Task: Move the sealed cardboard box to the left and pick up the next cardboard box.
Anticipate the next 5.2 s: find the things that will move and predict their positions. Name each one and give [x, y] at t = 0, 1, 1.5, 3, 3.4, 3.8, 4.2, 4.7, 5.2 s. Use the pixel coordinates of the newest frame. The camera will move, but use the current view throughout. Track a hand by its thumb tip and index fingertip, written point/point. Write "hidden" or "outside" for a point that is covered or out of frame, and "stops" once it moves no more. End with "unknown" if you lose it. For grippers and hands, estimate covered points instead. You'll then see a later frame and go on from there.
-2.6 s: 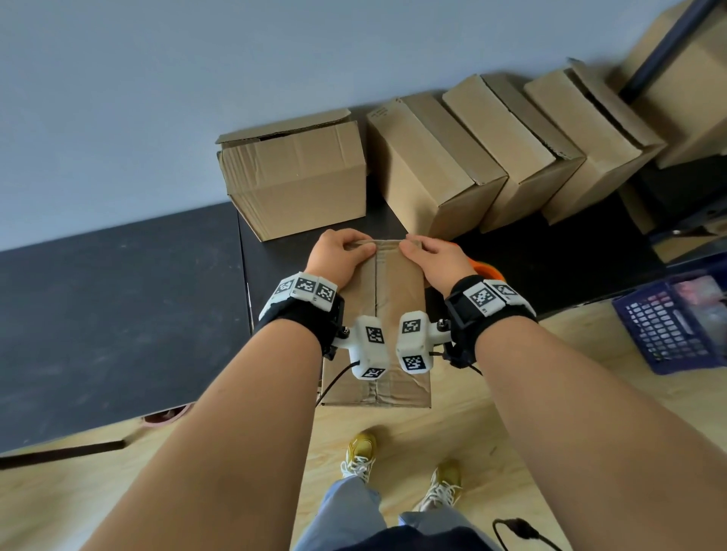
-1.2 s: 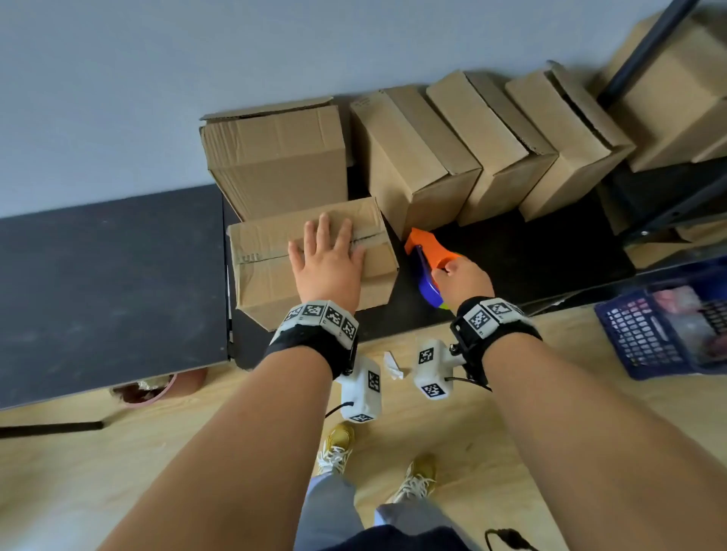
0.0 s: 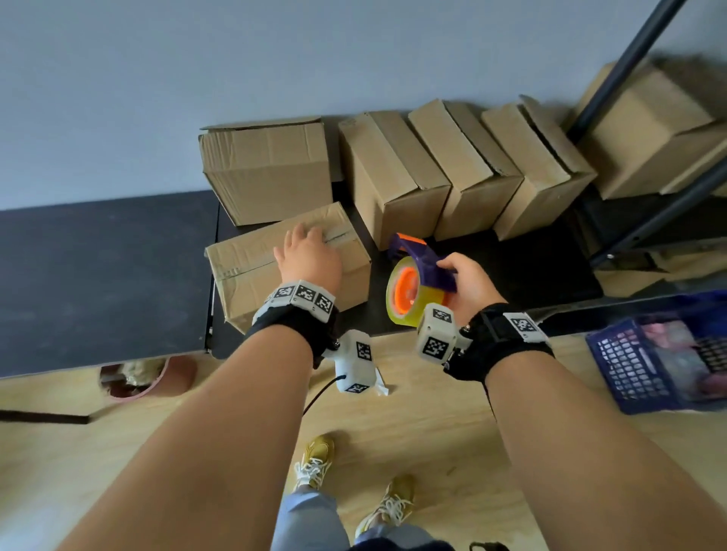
taped brown cardboard box: [289, 266] [284, 254] [284, 254] [284, 254] [284, 254] [282, 237] [259, 242] [289, 261] [287, 252]
orange and purple tape gun: [416, 278] [419, 274] [417, 275] [389, 278] [379, 277] [380, 275] [386, 282] [404, 313] [392, 304]
left hand: [325, 246]/[321, 223] [352, 231]/[369, 256] [365, 244]/[363, 251] [328, 176]/[318, 187] [337, 198]/[327, 204] [329, 192]/[325, 186] [349, 220]/[350, 210] [347, 232]/[344, 207] [345, 231]/[342, 207]
right hand: [431, 264]/[419, 271] [434, 246]/[426, 273] [429, 248]/[426, 275] [394, 263]/[400, 297] [387, 266]/[390, 302] [385, 263]/[389, 299] [387, 269]/[392, 297] [402, 302]/[403, 335] [387, 288]/[395, 314]

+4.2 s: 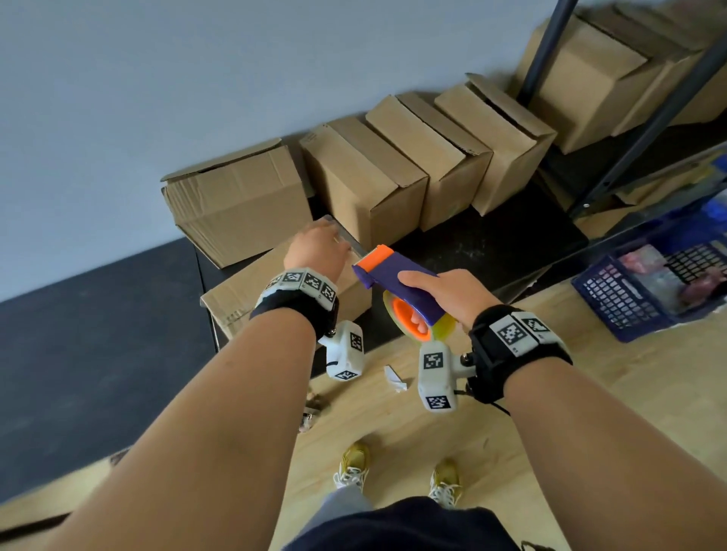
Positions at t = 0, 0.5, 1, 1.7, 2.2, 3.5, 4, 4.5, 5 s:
taped brown cardboard box: [282, 290] [310, 299] [303, 292] [301, 291] [299, 288] [285, 283] [308, 312] [313, 312] [321, 314]
orange and purple tape gun: [404, 291] [423, 314] [407, 310] [411, 304] [417, 288] [401, 270] stops
left hand: [340, 235]/[337, 224] [341, 248]/[331, 223] [339, 247]/[328, 223] [340, 246]/[328, 223] [341, 246]/[329, 223] [296, 251]/[297, 231] [280, 253]/[289, 238] [274, 255]/[294, 243] [298, 248]/[295, 255]
right hand: [396, 275]/[407, 302] [420, 304]/[429, 335] [399, 293]/[411, 315] [402, 284]/[411, 295] [414, 270]/[430, 288] [372, 274]/[367, 290] [351, 250]/[352, 240] [342, 243]/[332, 242] [336, 248]/[332, 243]

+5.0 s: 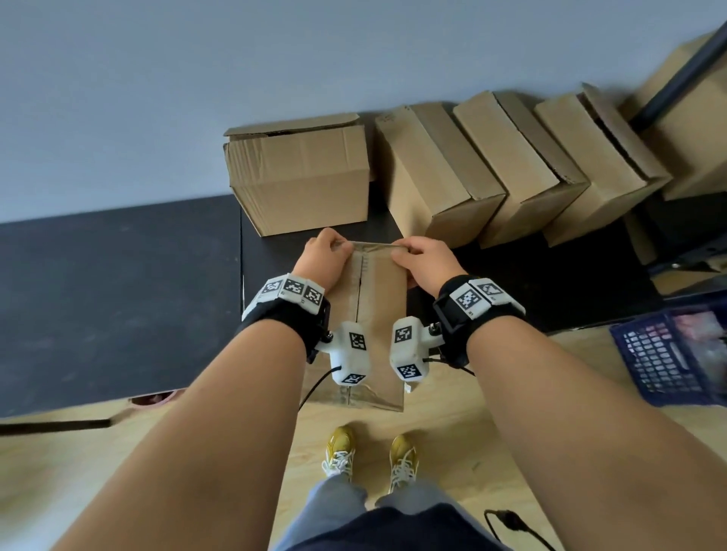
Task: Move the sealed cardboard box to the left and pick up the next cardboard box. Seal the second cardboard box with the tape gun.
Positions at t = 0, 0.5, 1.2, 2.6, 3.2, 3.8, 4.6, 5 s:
taped brown cardboard box: [361, 320] [363, 324] [327, 285] [147, 197] [136, 194] stops
brown cardboard box with creased side: [299, 175] [299, 175] [299, 175] [299, 175] [285, 167] [305, 176] [316, 237] [342, 257]
orange and purple tape gun: [458, 289] [458, 289] [458, 289] [458, 289] [458, 289] [458, 289] [458, 289] [442, 289]
left hand: [352, 241]/[345, 246] [370, 253]/[339, 244] [267, 285]/[227, 299] [105, 229]/[103, 198] [230, 144]/[228, 113] [292, 158]/[277, 142] [327, 215]/[321, 188] [358, 237]/[345, 210]
right hand: [392, 251]/[388, 244] [375, 252]/[377, 255] [398, 251]/[409, 251] [185, 209]/[198, 187] [333, 152]/[335, 135] [352, 159]/[357, 159] [369, 216]/[372, 215] [457, 278]/[457, 275]

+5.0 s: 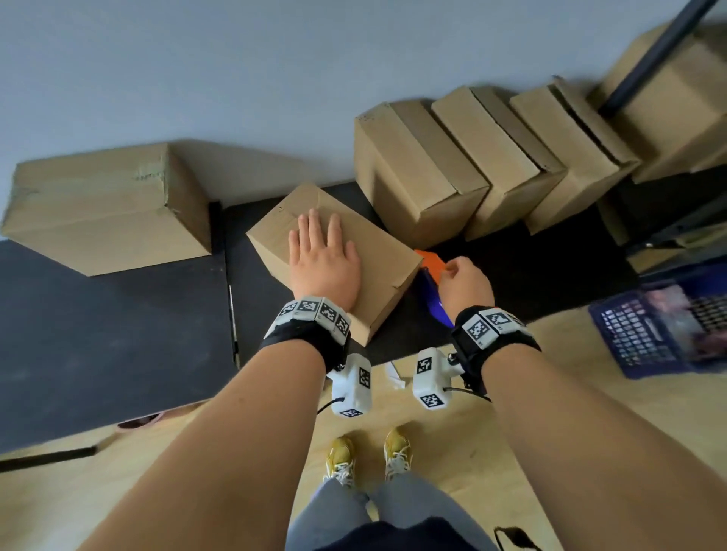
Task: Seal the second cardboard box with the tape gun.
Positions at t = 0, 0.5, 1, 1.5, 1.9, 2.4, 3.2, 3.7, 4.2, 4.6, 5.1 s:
brown cardboard box with creased side: [334, 259] [342, 258] [348, 265] [350, 272] [332, 269] [306, 266] stops
orange and purple tape gun: [434, 284] [448, 282] [444, 292] [440, 221] [378, 229] [326, 224] [329, 225] [337, 224] [340, 236] stops
left hand: [348, 238]/[332, 212] [347, 239]/[330, 212] [348, 241]/[331, 227] [325, 241]/[330, 220] [306, 230]/[302, 218] [265, 192]/[273, 211] [285, 216]/[291, 218] [279, 182]/[272, 195] [263, 185]/[262, 195] [275, 199]/[274, 209] [284, 210]/[296, 209]
right hand: [448, 272]/[447, 269] [429, 305]/[446, 299] [443, 284]/[449, 292] [420, 188]/[434, 223] [365, 197]/[383, 218] [317, 199]/[344, 225] [317, 204]/[342, 230] [323, 203]/[347, 221] [326, 213]/[354, 231] [326, 211]/[355, 227] [325, 209]/[353, 224]

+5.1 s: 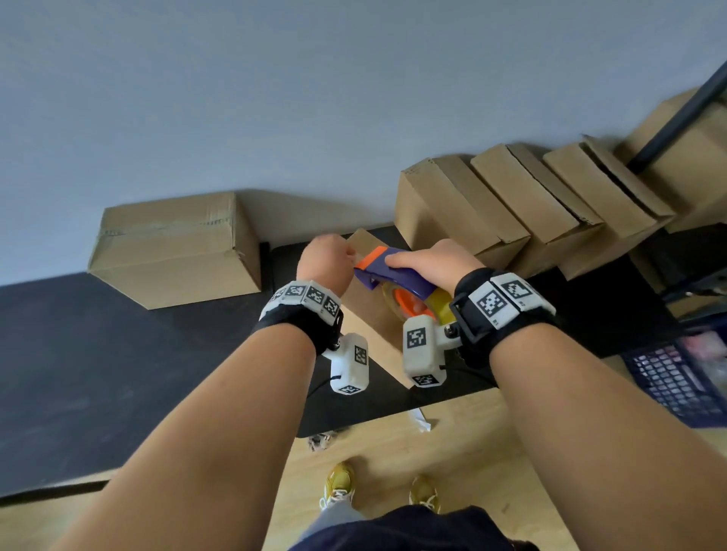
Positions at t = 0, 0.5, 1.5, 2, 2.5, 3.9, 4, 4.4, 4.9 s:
brown cardboard box with creased side: [373, 307] [390, 314] [416, 321] [427, 322] [437, 322] [428, 318] [429, 317] [435, 315] [433, 324]
orange and purple tape gun: [401, 283] [434, 298] [481, 336] [521, 365] [515, 370] [529, 386] [528, 384] [524, 380] [531, 350]
left hand: [341, 255]/[350, 254] [337, 280]/[351, 248] [398, 295]/[387, 268] [409, 296]/[388, 268] [439, 308]/[417, 278] [453, 327]/[423, 283] [453, 326]/[424, 282] [464, 323]/[449, 286] [450, 310]/[435, 286]
right hand: [387, 257]/[409, 271] [419, 276]/[439, 283] [470, 321]/[487, 325] [513, 355]/[522, 366] [511, 361]/[518, 378] [520, 370]/[541, 376] [518, 369]/[537, 373] [514, 361]/[532, 365] [524, 322]/[536, 340]

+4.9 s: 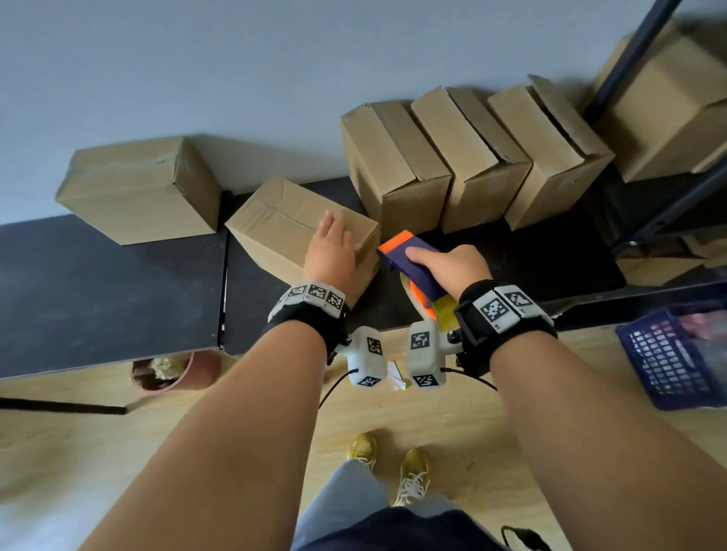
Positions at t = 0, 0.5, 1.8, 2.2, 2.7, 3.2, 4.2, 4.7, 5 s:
brown cardboard box with creased side: [302, 236] [280, 237] [263, 229] [264, 236] [261, 225] stops
orange and purple tape gun: [418, 275] [337, 203] [334, 190] [338, 200] [342, 210] [347, 230] [383, 255] [377, 261] [375, 260]
left hand: [343, 235]/[337, 216] [258, 209]/[261, 191] [315, 238]/[321, 211] [303, 237]/[294, 212] [293, 174]/[324, 211] [318, 181]/[329, 203] [308, 149]/[306, 168] [334, 166]/[328, 174] [331, 172]/[329, 181]
right hand: [409, 247]/[427, 267] [327, 203]/[350, 226] [327, 193]/[351, 219] [328, 193]/[354, 224] [324, 195]/[354, 230] [342, 210]/[353, 238] [378, 232]/[389, 253] [375, 233]/[391, 264] [373, 233]/[389, 262]

